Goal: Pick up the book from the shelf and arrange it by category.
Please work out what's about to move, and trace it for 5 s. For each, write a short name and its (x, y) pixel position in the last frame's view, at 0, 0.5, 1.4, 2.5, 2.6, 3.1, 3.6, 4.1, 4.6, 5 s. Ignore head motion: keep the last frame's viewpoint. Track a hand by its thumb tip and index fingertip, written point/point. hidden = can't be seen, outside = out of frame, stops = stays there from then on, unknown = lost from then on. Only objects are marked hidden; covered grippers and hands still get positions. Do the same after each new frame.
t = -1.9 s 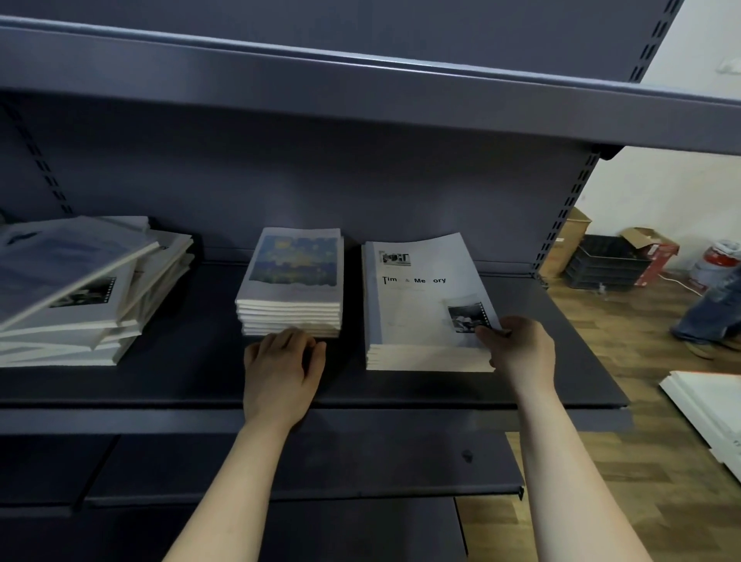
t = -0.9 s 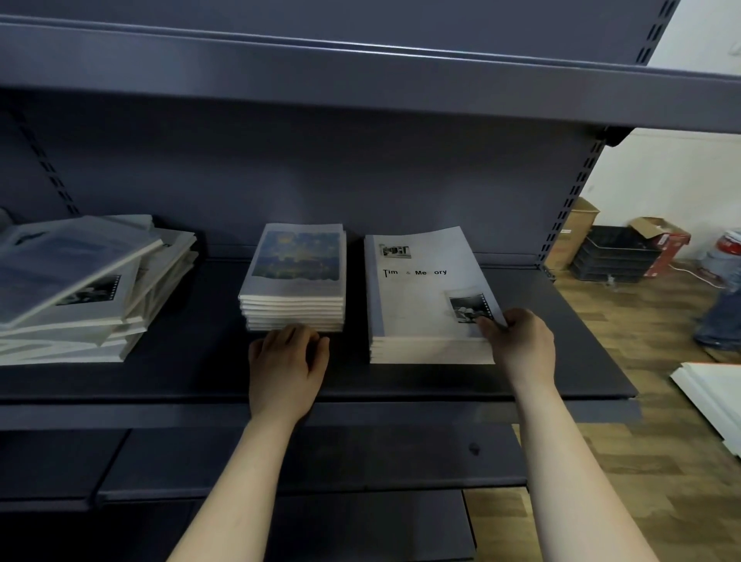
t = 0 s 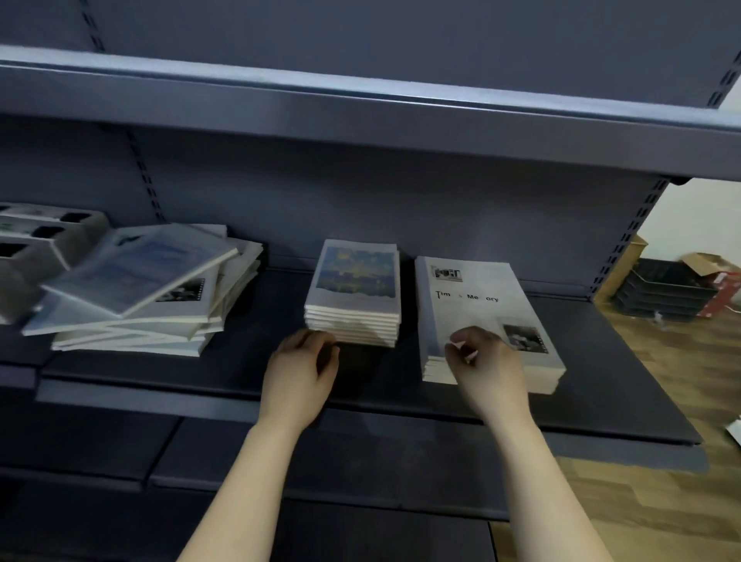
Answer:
small blue Want to do notebook: (144, 267) (144, 267) (160, 267) (324, 285) (342, 284) (358, 282) (361, 276) (359, 274) (359, 272) (347, 271)
left hand: (332, 351)/(333, 343) (176, 300)/(180, 284) (119, 274)/(90, 275) (256, 312)/(259, 299) (258, 315)/(273, 320) (278, 337)/(281, 328) (277, 336)/(281, 326) (278, 337)/(279, 326) (275, 336)/(278, 323) (242, 343)/(253, 323)
right hand: (452, 346)/(450, 342) (342, 356)/(337, 355) (287, 363)/(287, 351) (337, 332)/(337, 324) (354, 329)/(352, 316) (383, 292)/(392, 293) (389, 293)/(393, 293) (387, 288)/(391, 306) (384, 291)/(407, 296) (351, 316)/(358, 314)

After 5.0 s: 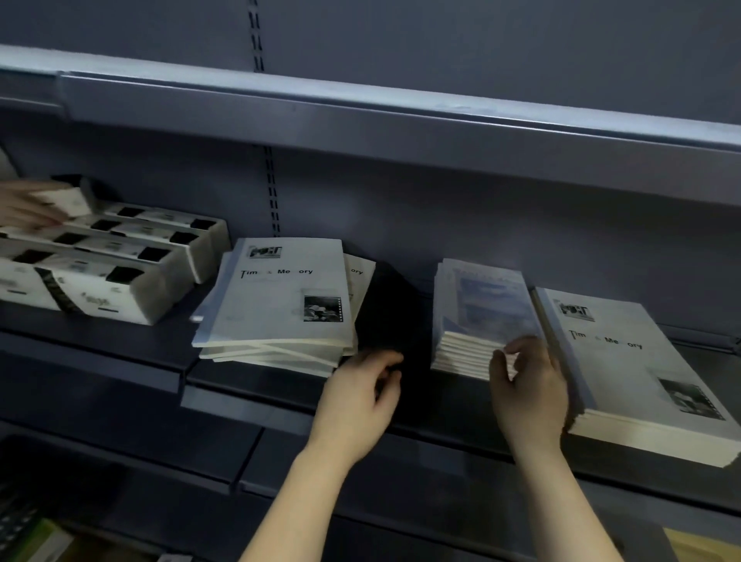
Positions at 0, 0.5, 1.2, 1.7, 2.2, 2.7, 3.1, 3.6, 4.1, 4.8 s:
white Time & Memory notebook with blue spine: (280, 290) (283, 290) (296, 276) (398, 297) (476, 289) (558, 317) (641, 339) (636, 363) (626, 351) (616, 349)
left hand: (395, 375)/(404, 354) (228, 320)/(181, 322) (229, 292)/(228, 278) (335, 338)/(329, 334) (430, 358)/(415, 347) (537, 394)/(504, 360) (582, 434)/(553, 398) (551, 423)/(534, 403) stops
right hand: (499, 355)/(508, 354) (405, 385)/(405, 382) (415, 392)/(412, 386) (473, 341)/(462, 337) (525, 362)/(532, 342) (626, 390)/(629, 377) (739, 418)/(730, 403) (736, 433)/(732, 422) (721, 412)/(724, 428) (714, 412)/(723, 410)

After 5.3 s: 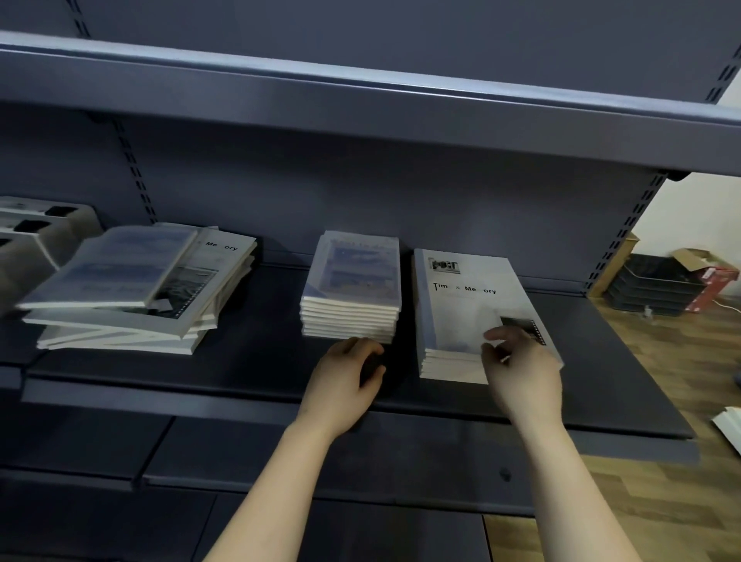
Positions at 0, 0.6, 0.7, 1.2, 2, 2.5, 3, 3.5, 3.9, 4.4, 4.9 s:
small blue Fine Day notebook: (116, 267) (116, 267) (116, 267) (125, 267) (245, 248) (328, 278) (371, 270) (360, 264) stops
left hand: (382, 367)/(383, 348) (207, 305)/(211, 289) (172, 297)/(174, 285) (83, 281)/(69, 282) (190, 280)/(171, 261) (287, 309)/(276, 291) (283, 335)/(284, 329) (283, 337)/(284, 331) (283, 336)/(285, 329) (283, 338)/(285, 329) (232, 306)/(236, 290)
right hand: (491, 347)/(485, 335) (338, 361)/(332, 354) (328, 363)/(324, 354) (312, 366)/(317, 361) (317, 347)/(309, 353) (358, 333)/(352, 326) (402, 298)/(396, 296) (391, 289)/(391, 289) (387, 287)/(384, 299) (384, 287)/(408, 286) (346, 338)/(354, 334)

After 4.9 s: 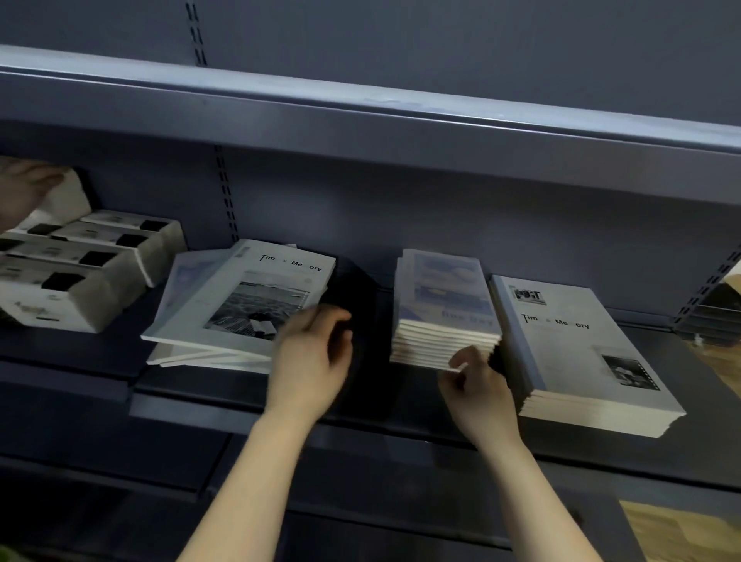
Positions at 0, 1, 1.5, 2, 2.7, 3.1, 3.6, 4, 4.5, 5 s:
Time & Memory notebook with sea photo: (250, 298) (249, 299) (279, 290) (397, 275) (581, 341) (591, 349) (583, 334) stops
left hand: (342, 335)/(343, 317) (212, 308)/(174, 302) (229, 303)/(220, 282) (342, 313)/(327, 294) (487, 376)/(488, 388) (489, 390)/(484, 387) (488, 392)/(484, 389) (485, 391)/(484, 389) (486, 393)/(485, 391) (470, 388)/(473, 377)
right hand: (444, 371)/(452, 366) (392, 377)/(389, 379) (403, 386)/(395, 390) (447, 341)/(448, 328) (650, 401)/(652, 387) (659, 392)/(684, 418) (645, 374)/(671, 402) (642, 374)/(660, 396) (646, 372)/(654, 382) (577, 391)/(571, 390)

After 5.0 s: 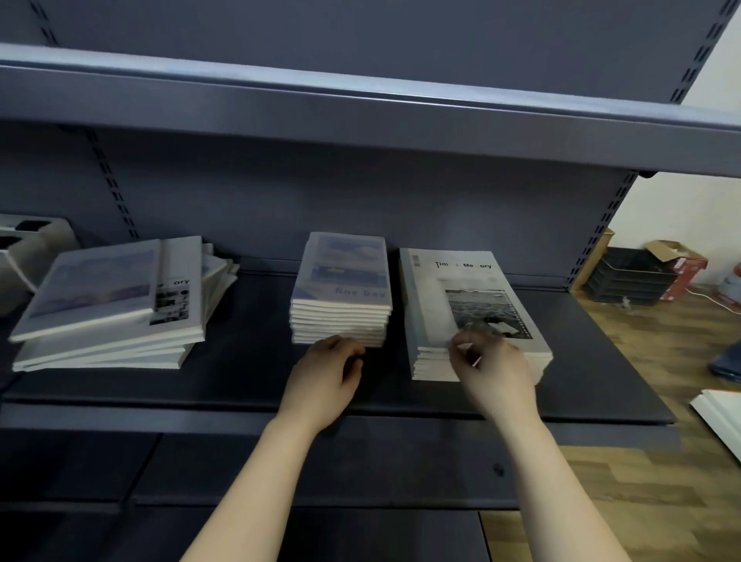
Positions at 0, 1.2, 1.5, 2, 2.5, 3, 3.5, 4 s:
small notebook with sunset lantern cover: (93, 287) (118, 278) (143, 243) (301, 241) (354, 248) (340, 266) (334, 262) (333, 261)
left hand: (359, 358)/(365, 348) (71, 296)/(44, 295) (92, 278)/(89, 266) (257, 292)/(255, 273) (273, 326)/(280, 326) (282, 341)/(280, 325) stops
right hand: (454, 349)/(450, 348) (292, 368)/(287, 365) (288, 365)/(280, 362) (337, 287)/(334, 277) (395, 286)/(390, 277) (381, 293)/(377, 289) (389, 291)/(379, 275) (386, 288)/(380, 280)

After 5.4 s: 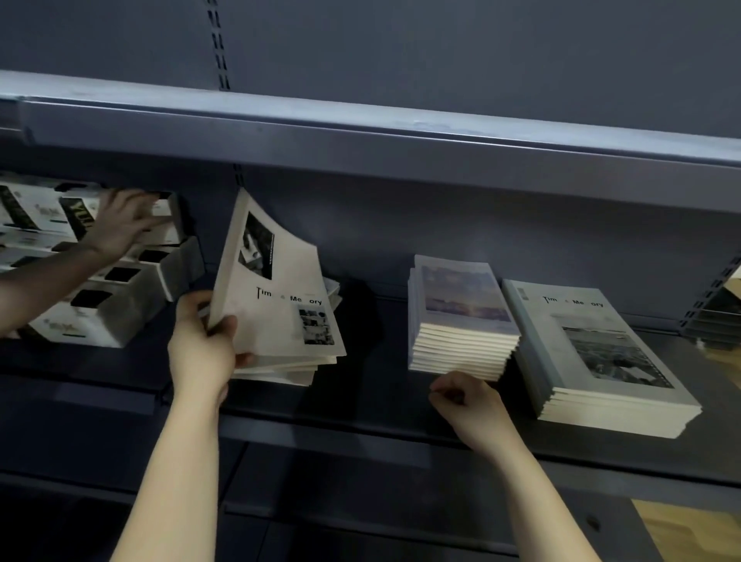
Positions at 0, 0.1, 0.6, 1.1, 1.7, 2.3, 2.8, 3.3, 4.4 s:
Time & Memory notebook with beige spine: (276, 284) (286, 275) (425, 284) (556, 310) (617, 347) (606, 337) (607, 337) (601, 337) (598, 339)
left hand: (226, 317)/(216, 294) (240, 317)/(225, 296) (371, 337)/(354, 320) (478, 357)/(478, 358) (501, 393)/(501, 393) (496, 394)/(497, 390) (496, 395)/(497, 391) (495, 395)/(497, 390) (303, 336)/(305, 325)
right hand: (430, 395)/(429, 391) (423, 390)/(422, 390) (473, 347)/(475, 332) (616, 367)/(609, 358) (681, 384)/(680, 399) (657, 369)/(670, 390) (655, 371)/(678, 394) (658, 373)/(680, 375) (451, 395)/(447, 390)

